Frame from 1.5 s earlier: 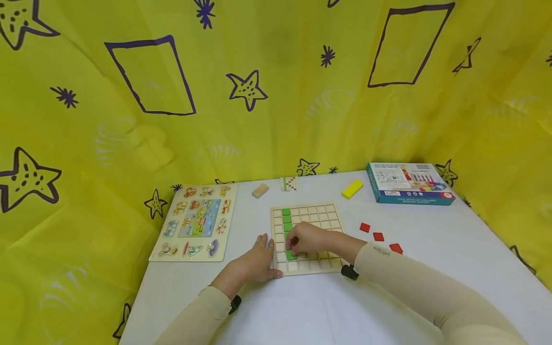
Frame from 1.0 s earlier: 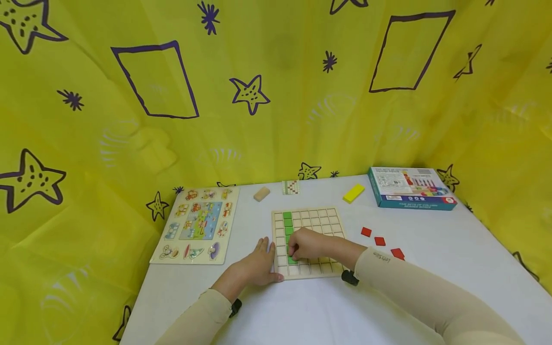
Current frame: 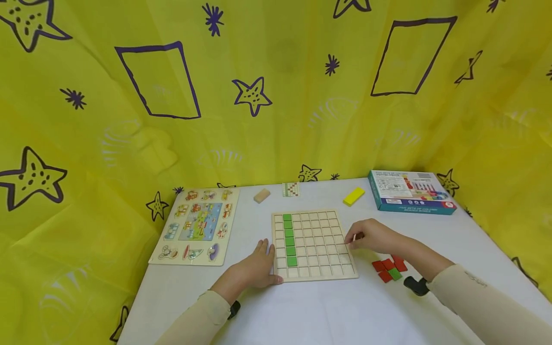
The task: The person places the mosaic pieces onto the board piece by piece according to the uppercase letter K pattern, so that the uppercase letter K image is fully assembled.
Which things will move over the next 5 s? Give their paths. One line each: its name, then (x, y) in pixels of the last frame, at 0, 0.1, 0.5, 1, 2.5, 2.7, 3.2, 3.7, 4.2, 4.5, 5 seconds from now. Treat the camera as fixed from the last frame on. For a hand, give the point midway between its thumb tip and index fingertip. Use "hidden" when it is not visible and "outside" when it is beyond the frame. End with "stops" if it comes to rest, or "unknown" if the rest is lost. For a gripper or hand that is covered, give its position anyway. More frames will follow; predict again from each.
green square mosaic tile: (395, 274) (395, 274) (395, 274) (395, 274) (311, 256) (300, 263) (293, 272) stops
right hand: (351, 247) (362, 248) (392, 264) (398, 278) (313, 261) (304, 266) (295, 275) (295, 275) (332, 234) (358, 232) (366, 236)

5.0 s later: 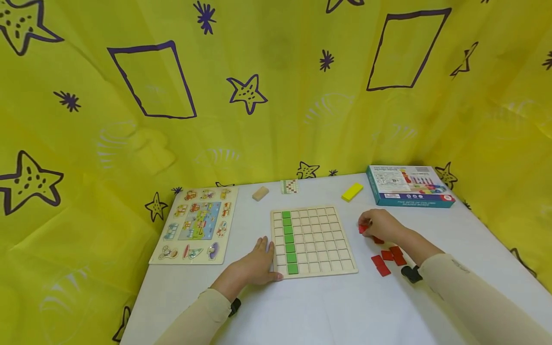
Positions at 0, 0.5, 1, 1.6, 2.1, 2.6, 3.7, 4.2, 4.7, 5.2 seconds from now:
red square mosaic tile: (363, 228) (346, 222) (313, 229) (300, 237) stops
red square mosaic tile: (379, 241) (379, 241) (379, 241) (379, 241) (379, 241) hidden (378, 238) (369, 233) (338, 224) (315, 224)
right hand: (365, 232) (350, 223) (317, 227) (302, 236) (303, 238) (313, 231) (383, 242) (374, 235) (343, 223) (319, 223)

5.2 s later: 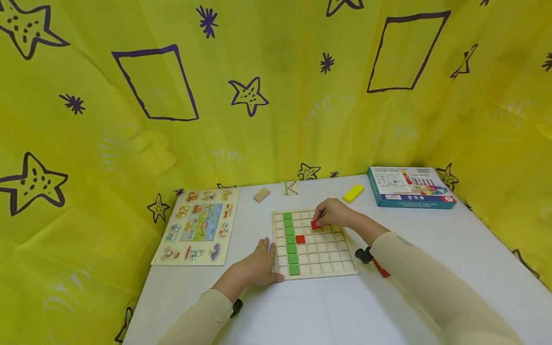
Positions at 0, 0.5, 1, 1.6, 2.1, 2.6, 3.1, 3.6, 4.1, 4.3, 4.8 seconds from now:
red square mosaic tile: (397, 251) (397, 251) (397, 251) (397, 251) (397, 251) (398, 252) (394, 249) (362, 225) (327, 215) (319, 218) (316, 221)
right hand: (320, 224) (312, 228) (312, 228) (350, 221) (385, 242) (399, 252) (395, 251) (364, 225) (330, 214) (322, 217) (318, 220)

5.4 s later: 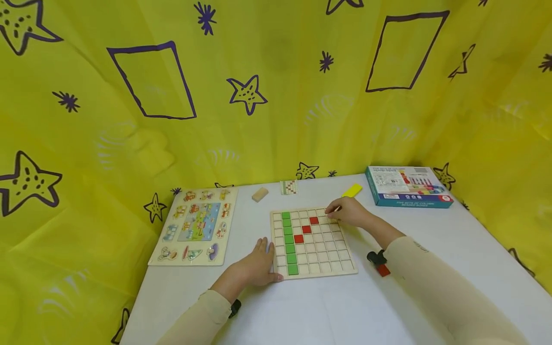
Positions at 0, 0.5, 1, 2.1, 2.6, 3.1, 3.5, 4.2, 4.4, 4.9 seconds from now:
red square mosaic tile: (400, 261) (400, 261) (400, 261) (360, 222) (329, 210) (322, 211) stops
right hand: (332, 215) (378, 232) (403, 259) (363, 222) (332, 209) (324, 211) (324, 211) (357, 224) (371, 237) (388, 258)

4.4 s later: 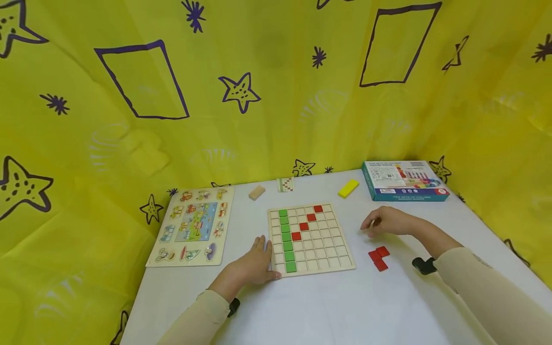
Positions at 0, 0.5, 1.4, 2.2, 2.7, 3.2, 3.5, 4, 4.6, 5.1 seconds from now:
red square mosaic tile: (382, 251) (381, 250) (339, 235) (308, 244) stops
red square mosaic tile: (374, 256) (374, 256) (374, 256) (374, 256) (374, 256) (374, 256) (374, 256) (374, 254) (361, 248) (327, 250)
right hand: (368, 233) (385, 254) (343, 233) (311, 242) (313, 242) (351, 237) (370, 248) (377, 257) (362, 247) (329, 248)

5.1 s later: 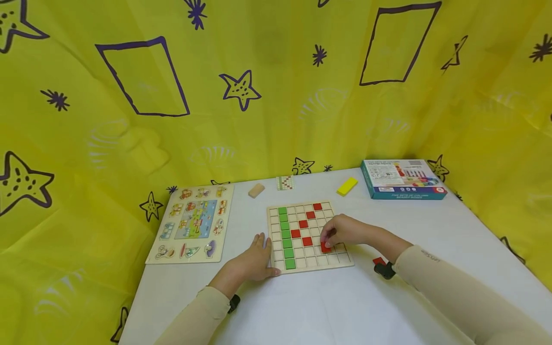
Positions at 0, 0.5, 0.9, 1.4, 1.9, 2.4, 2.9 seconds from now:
right hand: (328, 245) (322, 249) (323, 247) (365, 256) (380, 265) (374, 263) unknown

